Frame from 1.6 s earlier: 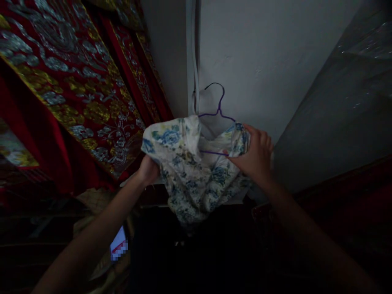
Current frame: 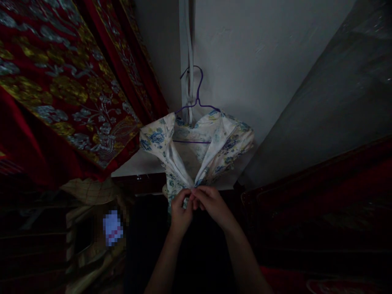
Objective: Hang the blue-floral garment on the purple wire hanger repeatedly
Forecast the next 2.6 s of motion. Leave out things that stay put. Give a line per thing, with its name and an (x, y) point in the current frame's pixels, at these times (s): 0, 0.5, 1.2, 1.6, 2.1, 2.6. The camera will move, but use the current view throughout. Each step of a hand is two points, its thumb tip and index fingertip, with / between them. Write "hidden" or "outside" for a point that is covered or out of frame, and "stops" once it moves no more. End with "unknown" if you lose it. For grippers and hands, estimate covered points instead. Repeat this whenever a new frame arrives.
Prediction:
blue-floral garment: (195, 159) (190, 153) (182, 156) (199, 171) (197, 206) (189, 175)
left hand: (193, 195)/(196, 195) (200, 164)/(200, 156) unknown
right hand: (192, 186)/(192, 198) (203, 118)/(202, 130) (193, 170)/(193, 179) (186, 194)/(190, 207) (211, 179)/(186, 179) (201, 138)/(197, 132)

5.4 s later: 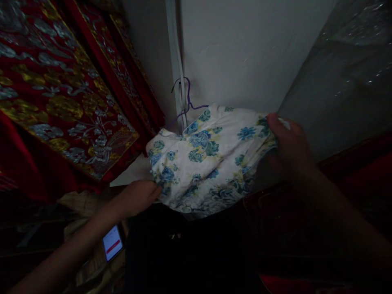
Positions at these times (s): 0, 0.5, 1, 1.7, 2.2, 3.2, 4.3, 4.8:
blue-floral garment: (208, 162) (191, 184) (167, 205) (186, 164) (189, 167) (198, 165) (200, 171) (171, 198)
purple wire hanger: (189, 109) (175, 137) (148, 182) (179, 124) (191, 123) (182, 127) stops
left hand: (163, 188)/(157, 198) (165, 152)/(174, 144) (141, 182)/(137, 191) (187, 178)/(190, 164) (191, 186)/(194, 193) (190, 124)/(174, 124) (174, 129)/(164, 122) unknown

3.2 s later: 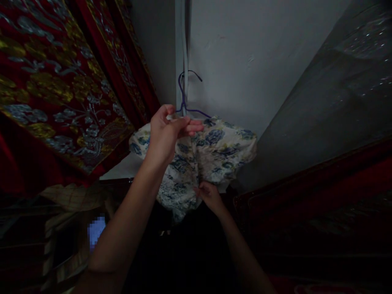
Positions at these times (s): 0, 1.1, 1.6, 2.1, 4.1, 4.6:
blue-floral garment: (195, 163) (196, 170) (164, 195) (189, 219) (192, 162) (209, 160)
left hand: (191, 120)/(175, 119) (172, 124)/(163, 117) unknown
right hand: (194, 188)/(200, 194) (262, 178)/(269, 180) (194, 186)/(188, 188) (179, 186)/(178, 192) unknown

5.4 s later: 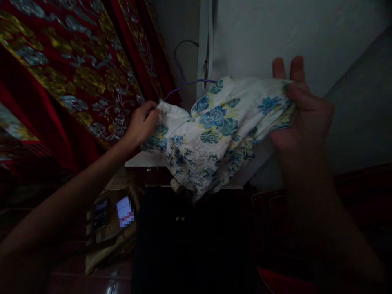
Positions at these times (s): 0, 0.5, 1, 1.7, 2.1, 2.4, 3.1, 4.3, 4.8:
blue-floral garment: (211, 139) (171, 208) (195, 168) (198, 162) (194, 160) (190, 161) (202, 154) (198, 149) (213, 161)
purple wire hanger: (186, 84) (147, 147) (220, 128) (208, 108) stops
left hand: (159, 109)/(161, 114) (150, 116)/(182, 135) (179, 151)/(187, 152) (169, 179)/(177, 177) (198, 195)/(194, 182) (182, 192)/(169, 184) (200, 198)/(202, 205) (150, 108)/(151, 108) (171, 171)/(170, 172)
right hand: (281, 87)/(280, 60) (198, 177)/(193, 144) (241, 156)/(254, 128) (232, 157)/(245, 130) (207, 175)/(208, 190) (210, 185)/(213, 197) (203, 191)/(201, 204) (205, 159)/(204, 168) (200, 190)/(203, 202)

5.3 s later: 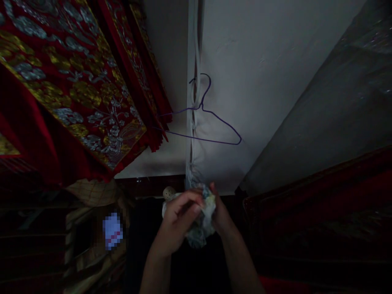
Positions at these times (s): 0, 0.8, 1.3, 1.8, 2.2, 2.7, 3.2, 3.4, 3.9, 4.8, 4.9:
blue-floral garment: (202, 216) (195, 171) (188, 184) (189, 172) (180, 171) (208, 164) (202, 162) (201, 163) (215, 175) (177, 190) (178, 187)
purple wire hanger: (198, 121) (198, 121) (198, 121) (198, 121) (198, 121) (198, 121) (198, 121) (198, 121) (199, 116) (160, 152) (163, 149)
left hand: (197, 204)/(201, 208) (177, 171)/(172, 178) (159, 171)/(152, 171) (155, 151)/(156, 151) (167, 126)/(175, 118) (166, 120)/(168, 121) (165, 120)/(165, 122) (168, 118)/(166, 118) (178, 115)/(182, 119) (159, 140)/(153, 128) (155, 139)/(145, 121)
right hand: (210, 181)/(196, 201) (207, 127)/(201, 131) (221, 148)/(219, 152) (226, 152)/(226, 156) (209, 163)/(204, 159) (254, 139)/(253, 146) (263, 127)/(243, 135) (250, 140)/(244, 135) (257, 173)/(249, 162) (226, 151)/(218, 156) (225, 142)/(220, 148)

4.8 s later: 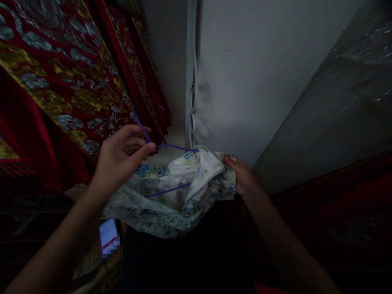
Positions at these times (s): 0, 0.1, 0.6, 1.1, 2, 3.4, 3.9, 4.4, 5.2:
blue-floral garment: (175, 194) (176, 192) (195, 161) (186, 163) (185, 162) (188, 166) (187, 166) (190, 164) (205, 190)
purple wire hanger: (158, 157) (161, 153) (192, 113) (189, 125) stops
left hand: (157, 144)/(151, 133) (153, 144)/(144, 126) (183, 171)/(176, 161) (161, 178)/(163, 180) (187, 206)/(189, 196) (182, 154)/(181, 141) (183, 132)/(183, 133) (146, 170)/(145, 177) (223, 218)/(227, 224)
right hand: (223, 156)/(216, 161) (222, 147)/(217, 153) (251, 129)/(238, 133) (257, 183)/(256, 181) (187, 196)/(190, 214) (192, 130)/(188, 137) (188, 143)/(186, 152) (200, 190)/(197, 199) unknown

